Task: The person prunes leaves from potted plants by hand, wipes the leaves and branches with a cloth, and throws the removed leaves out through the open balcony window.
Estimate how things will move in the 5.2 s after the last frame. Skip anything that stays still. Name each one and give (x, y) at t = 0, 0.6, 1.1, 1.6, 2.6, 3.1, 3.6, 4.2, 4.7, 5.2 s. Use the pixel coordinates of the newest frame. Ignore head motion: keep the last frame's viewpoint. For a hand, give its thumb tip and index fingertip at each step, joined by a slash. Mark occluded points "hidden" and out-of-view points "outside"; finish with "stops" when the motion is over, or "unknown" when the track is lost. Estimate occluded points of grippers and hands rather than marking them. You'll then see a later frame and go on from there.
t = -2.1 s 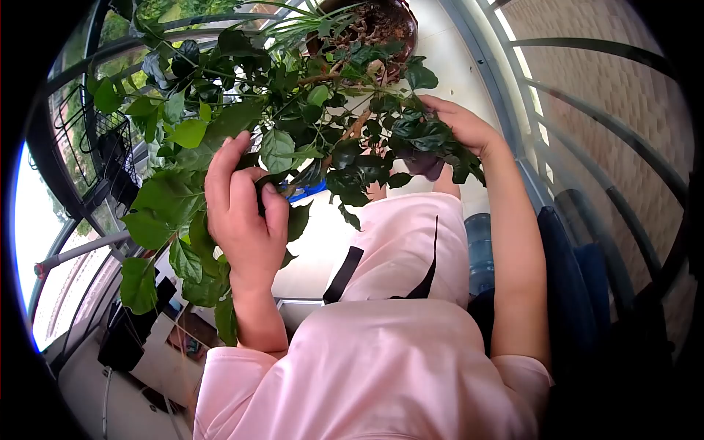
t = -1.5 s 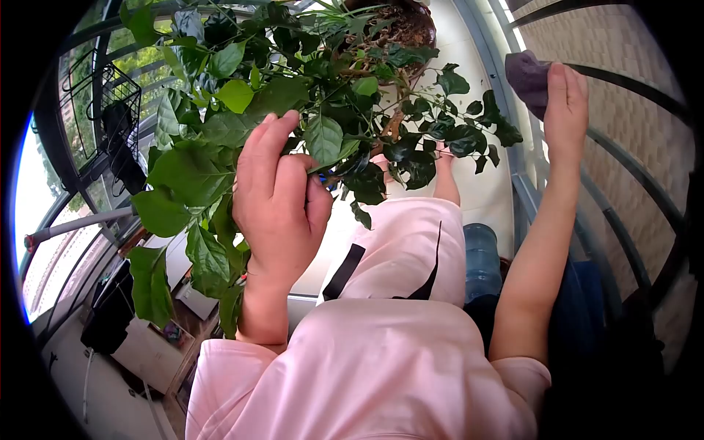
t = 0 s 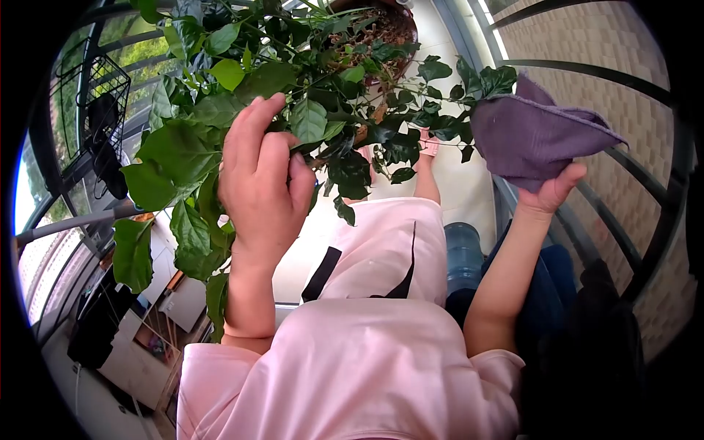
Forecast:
purple cloth: (536, 137) (406, 85) (387, 76) (388, 75) (420, 82) (401, 76) (402, 64) (420, 97) (468, 105) (470, 113)
leafy potted plant: (286, 104) (296, 97) (287, 100) (289, 99) (294, 97) (292, 97) (297, 96) (312, 95) stops
right hand: (571, 158)/(556, 106) (416, 105)/(422, 97) (402, 89)/(404, 79) (401, 82)/(402, 74) (413, 89)/(421, 82) (400, 88)/(407, 80) (401, 78)/(412, 71) (426, 98)/(433, 93) (410, 102)/(408, 100) (412, 101)/(412, 101)

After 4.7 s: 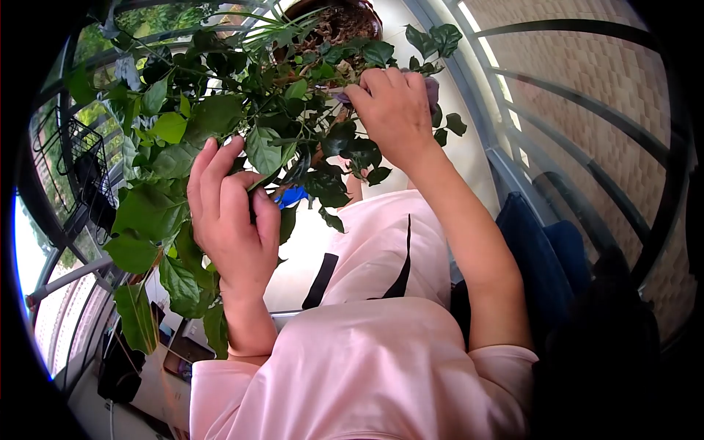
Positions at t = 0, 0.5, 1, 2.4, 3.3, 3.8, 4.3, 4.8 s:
purple cloth: (429, 91) (433, 99) (433, 100) (402, 57) (461, 122) (482, 112) (449, 139) (381, 111)
leafy potted plant: (253, 123) (254, 123) (252, 124) (242, 128) (267, 127) (280, 125) (265, 126) (263, 121)
left hand: (249, 191)/(252, 181) (253, 189)/(256, 179) (251, 189)/(254, 179) (245, 191)/(247, 179) (232, 173)/(234, 161) (243, 170)/(246, 160) unknown
right hand: (366, 101)/(363, 100) (368, 100)/(368, 100) (372, 104)/(371, 102) (361, 91)/(354, 91) (479, 101)/(472, 101) (465, 108)/(474, 94) (368, 130)/(385, 126) (373, 110)/(375, 105)

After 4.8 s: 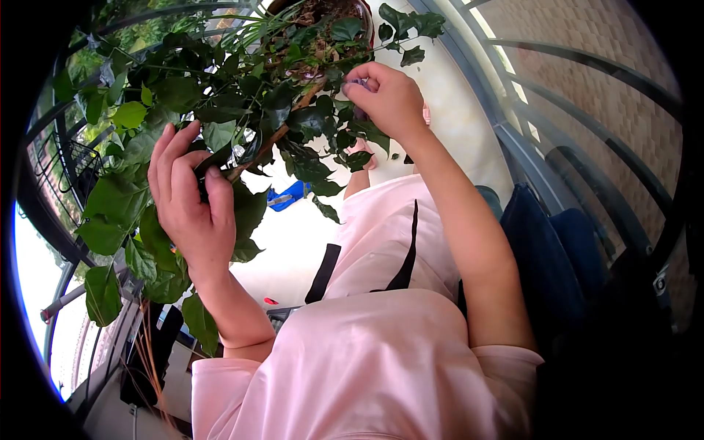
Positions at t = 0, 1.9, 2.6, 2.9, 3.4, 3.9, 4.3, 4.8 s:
purple cloth: (361, 88) (364, 124) (523, 102) (465, 113) (492, 110) (456, 116) (439, 99) (408, 61)
leafy potted plant: (242, 115) (239, 117) (228, 119) (212, 110) (201, 165) (199, 150) (201, 141) (211, 155)
right hand: (351, 89)/(354, 83) (356, 104)/(349, 96) (559, 101)/(539, 76) (515, 93)/(484, 80) (507, 104)/(498, 78) (471, 103)/(466, 73) (444, 73)/(434, 45) (339, 101)/(344, 71)

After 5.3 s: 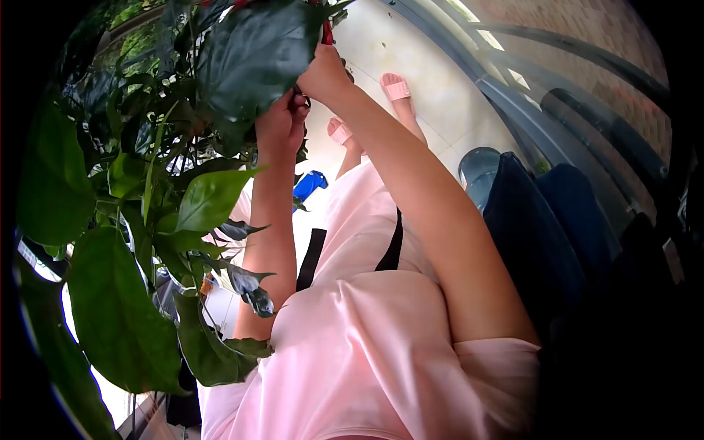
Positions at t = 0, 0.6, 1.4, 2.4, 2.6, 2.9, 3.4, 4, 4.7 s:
purple cloth: (350, 49) (353, 71) (412, 68) (424, 84) (422, 84) (393, 81) (399, 83) (405, 84) (344, 123)
leafy potted plant: (176, 148) (175, 140) (200, 119) (199, 118) (198, 114) (195, 110) (191, 111) (191, 124) (193, 122)
small leafy sprig: hidden (326, 109) (375, 163) hidden hidden hidden hidden hidden hidden
left hand: (291, 87)/(289, 79) (311, 94)/(315, 80) (363, 156)/(372, 145) (308, 150)/(307, 107) (308, 151)/(313, 107) (305, 150)/(319, 111) (304, 148)/(322, 111) (310, 149)/(321, 111) (306, 139)/(304, 117)
right hand: (289, 64)/(291, 61) (351, 60)/(357, 55) (419, 51)/(413, 52) (430, 68)/(422, 68) (427, 67)/(420, 67) (387, 72)/(383, 65) (305, 96)/(310, 95) (404, 78)/(413, 72) (342, 118)/(343, 112)

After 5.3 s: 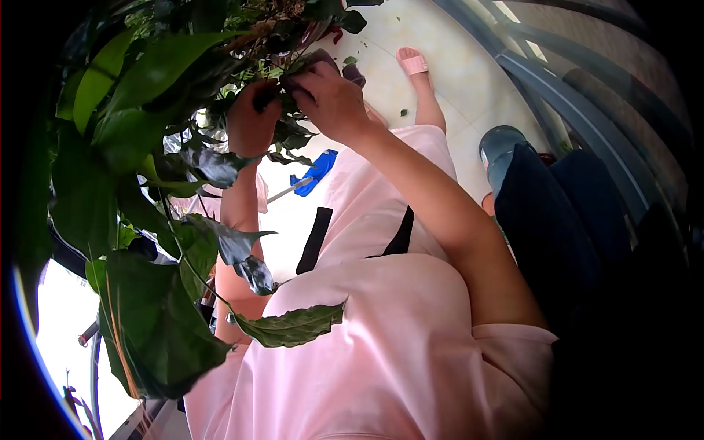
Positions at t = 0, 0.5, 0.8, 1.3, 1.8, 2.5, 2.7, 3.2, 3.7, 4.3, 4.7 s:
purple cloth: (336, 68) (342, 65) (348, 68) (350, 69) (351, 75) (345, 65) (358, 72) (328, 60) (337, 59) (347, 58) (328, 82)
leafy potted plant: (176, 110) (181, 108) (180, 113) (178, 115) (177, 114) (178, 113) (178, 113) (172, 117) (167, 115) (160, 120) (156, 128)
right hand: (300, 96)/(294, 82) (294, 100)/(289, 89) (303, 99)/(300, 91) (300, 98)/(296, 91) (309, 101)/(303, 93) (308, 100)/(299, 92) (318, 100)/(311, 92) (305, 71)/(305, 72) (283, 66)/(279, 70) (290, 64)/(295, 56) (307, 62)/(294, 47)

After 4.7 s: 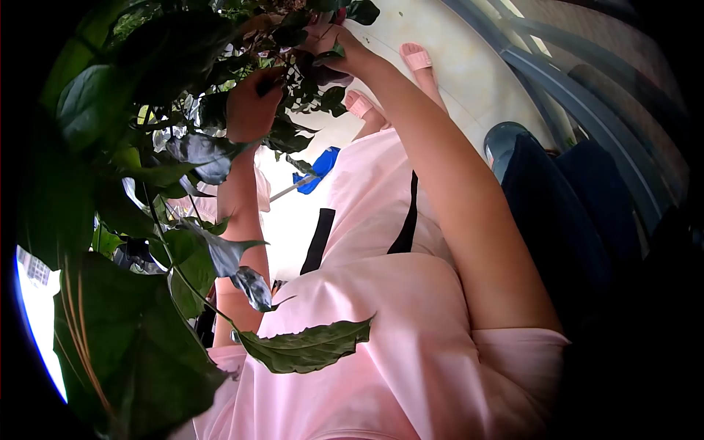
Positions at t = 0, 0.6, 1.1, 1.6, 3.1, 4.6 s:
purple cloth: (333, 75) (315, 75) (300, 76) (328, 58) (254, 254) (211, 77)
small leafy sprig: (267, 84) (251, 88) hidden hidden (246, 261) (255, 262)
left hand: (279, 85)/(279, 69) (261, 87)/(259, 68) (201, 81)/(200, 56) (193, 89)/(194, 72) (247, 254)/(235, 245) (239, 247)/(249, 249)
right hand: (312, 54)/(298, 38) (277, 54)/(273, 43) (280, 59)/(274, 49) (323, 45)/(323, 45) (248, 254)/(248, 246) (196, 72)/(169, 62)

